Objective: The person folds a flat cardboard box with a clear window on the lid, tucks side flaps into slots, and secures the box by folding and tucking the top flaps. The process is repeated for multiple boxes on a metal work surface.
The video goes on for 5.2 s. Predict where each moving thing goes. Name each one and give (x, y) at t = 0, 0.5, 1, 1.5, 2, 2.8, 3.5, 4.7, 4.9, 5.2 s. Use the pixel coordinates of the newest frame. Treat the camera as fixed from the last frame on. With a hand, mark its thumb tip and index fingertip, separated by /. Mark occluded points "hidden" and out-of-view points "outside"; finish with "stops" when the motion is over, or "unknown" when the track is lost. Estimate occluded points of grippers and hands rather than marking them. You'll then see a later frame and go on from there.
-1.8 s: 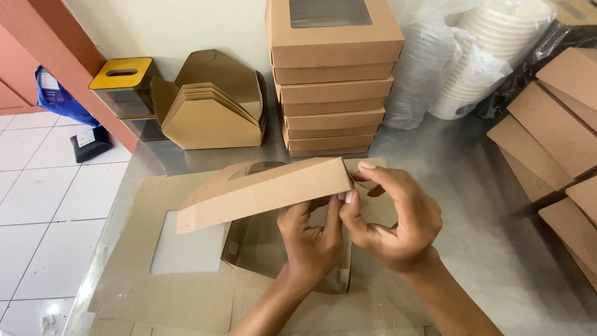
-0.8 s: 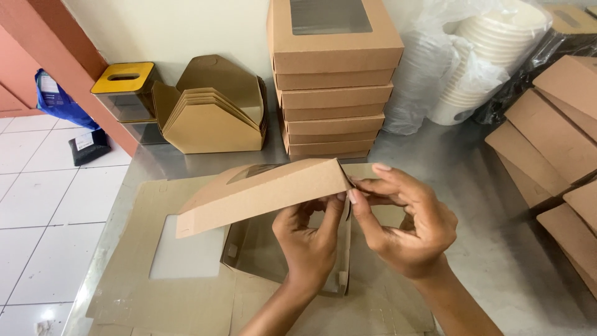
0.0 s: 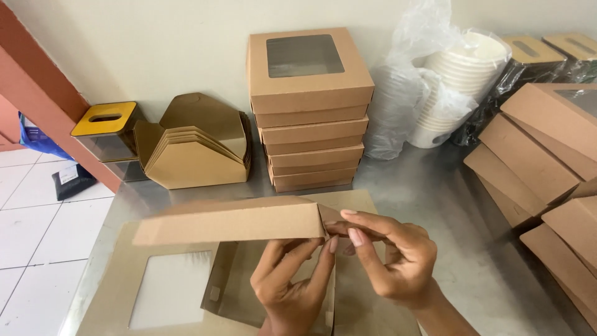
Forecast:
brown cardboard box with window lid: (250, 247) (256, 224) (283, 240) (324, 223) (341, 241) (360, 254) (360, 255) (357, 259) stops
left hand: (333, 240)/(322, 237) (310, 227)/(307, 232) (307, 232)/(292, 227) (257, 208)/(229, 174) (260, 214)/(257, 198) (313, 236)/(310, 230) (305, 230)/(309, 227) (321, 240)/(321, 226) (322, 243)/(319, 230) (318, 244)/(318, 237)
right hand: (350, 236)/(347, 216) (319, 243)/(325, 199) (373, 200)/(371, 181) (421, 162)/(419, 141) (424, 159)/(433, 143) (356, 234)/(356, 223) (353, 222)/(359, 224) (347, 237)/(349, 231) (351, 238)/(350, 231) (351, 246)/(344, 235)

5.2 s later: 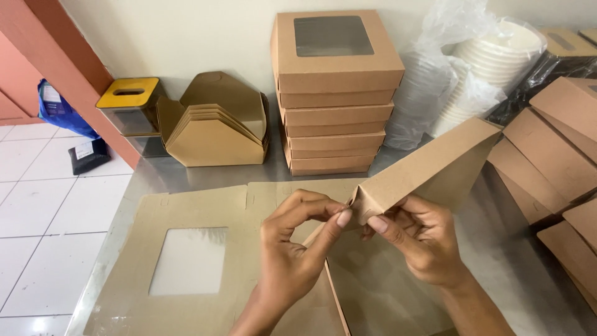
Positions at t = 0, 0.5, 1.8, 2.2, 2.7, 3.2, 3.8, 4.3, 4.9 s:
brown cardboard box with window lid: (382, 238) (391, 241) (389, 243) (403, 240) (390, 240) (391, 241) (411, 232) (407, 238) (406, 243)
left hand: (347, 217)/(346, 211) (351, 220)/(349, 219) (350, 222)/(348, 218) (352, 220)/(353, 213) (357, 223)/(358, 215) (355, 224)/(359, 216) (354, 220)/(356, 211) (357, 223)/(358, 209) (348, 225)/(354, 217)
right hand: (375, 224)/(368, 214) (374, 224)/(365, 211) (369, 226)/(364, 213) (370, 227)/(373, 227) (382, 218)/(385, 223) (381, 219)/(385, 226) (372, 214)/(374, 227) (368, 219)/(371, 213) (365, 221)/(370, 218)

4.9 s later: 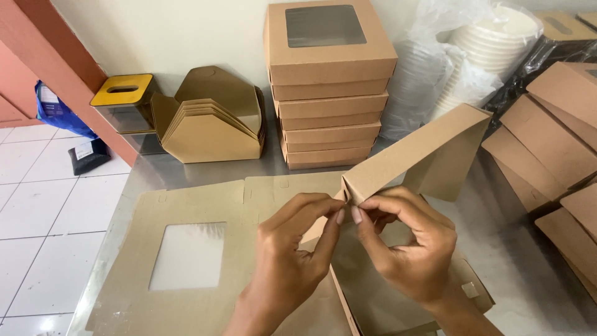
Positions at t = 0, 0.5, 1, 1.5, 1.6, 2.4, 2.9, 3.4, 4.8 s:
brown cardboard box with window lid: (396, 229) (403, 218) (391, 228) (385, 221) (385, 222) (387, 221) (384, 216) (375, 210) (388, 215)
left hand: (338, 213)/(344, 205) (335, 206)/(339, 198) (335, 208)/(336, 203) (332, 208)/(332, 200) (331, 209)/(330, 201) (325, 197)/(321, 203) (307, 188)/(303, 199) (313, 190)/(306, 190) (302, 197)/(301, 203)
right hand: (356, 209)/(361, 206) (336, 228)/(332, 221) (387, 189)/(393, 165) (374, 204)/(391, 205) (356, 209)/(369, 199) (335, 199)/(363, 203) (320, 190)/(352, 204) (317, 197)/(343, 213) (320, 194)/(363, 217)

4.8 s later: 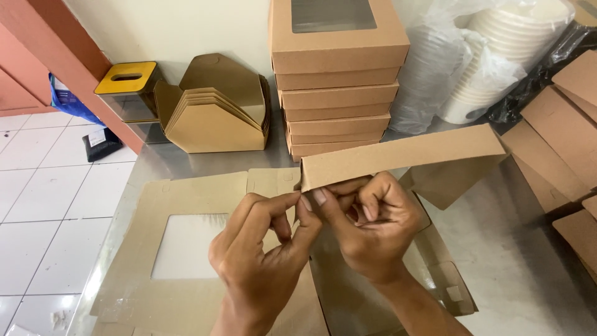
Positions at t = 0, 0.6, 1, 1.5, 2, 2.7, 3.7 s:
brown cardboard box with window lid: (392, 219) (386, 221) (387, 221) (362, 233) (355, 231) (357, 216) (366, 218)
left hand: (300, 197)/(298, 204) (305, 197)/(301, 208) (304, 199)/(301, 212) (283, 180)/(280, 176) (307, 199)/(306, 189) (305, 197)/(308, 192) (318, 198)/(318, 183)
right hand: (320, 193)/(364, 220) (326, 196)/(365, 223) (332, 196)/(374, 227) (355, 195)/(370, 203) (356, 188)/(360, 184) (328, 195)/(330, 199) (335, 190)/(339, 195)

